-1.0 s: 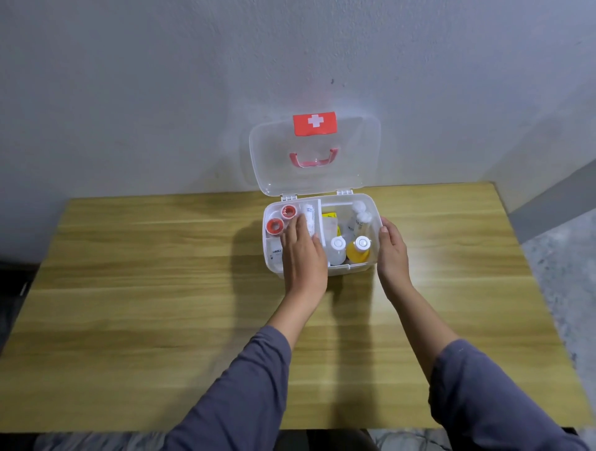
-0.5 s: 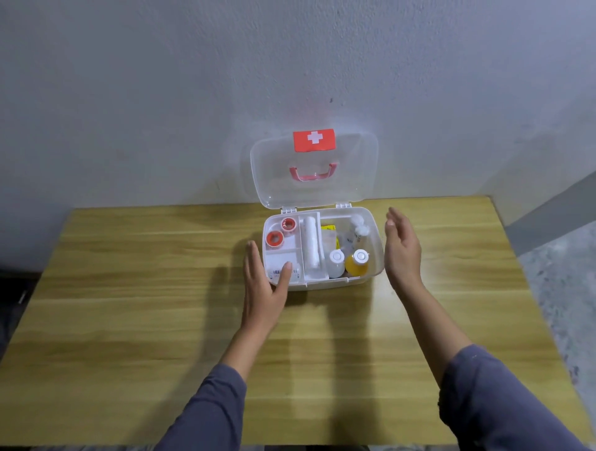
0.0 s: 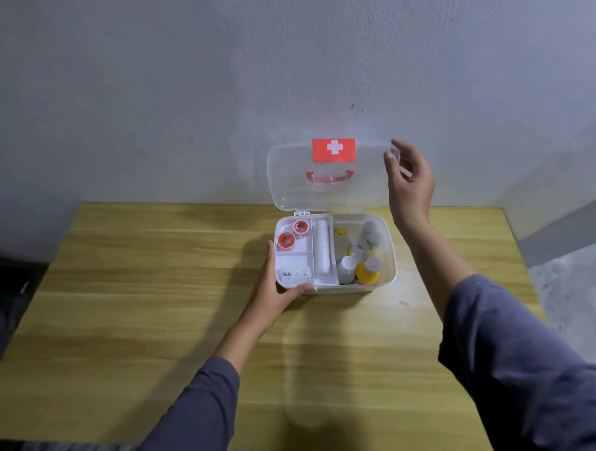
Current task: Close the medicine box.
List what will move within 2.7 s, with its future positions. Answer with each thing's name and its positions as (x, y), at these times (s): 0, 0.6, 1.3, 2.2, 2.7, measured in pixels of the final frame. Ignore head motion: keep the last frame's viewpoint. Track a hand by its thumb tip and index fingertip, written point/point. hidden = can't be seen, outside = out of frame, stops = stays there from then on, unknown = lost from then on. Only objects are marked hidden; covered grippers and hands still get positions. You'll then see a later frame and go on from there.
clear plastic first-aid box with hinged lid: (333, 229) (336, 240) (332, 245) (340, 243) (341, 242)
left hand: (316, 285)/(277, 238) (319, 278)/(288, 232) (317, 284)/(291, 226) (312, 279)/(292, 236) (319, 277)/(297, 235)
right hand: (388, 154)/(390, 144) (360, 217)/(368, 185) (353, 230)/(362, 199) (347, 296)/(355, 257) (342, 273)/(351, 250)

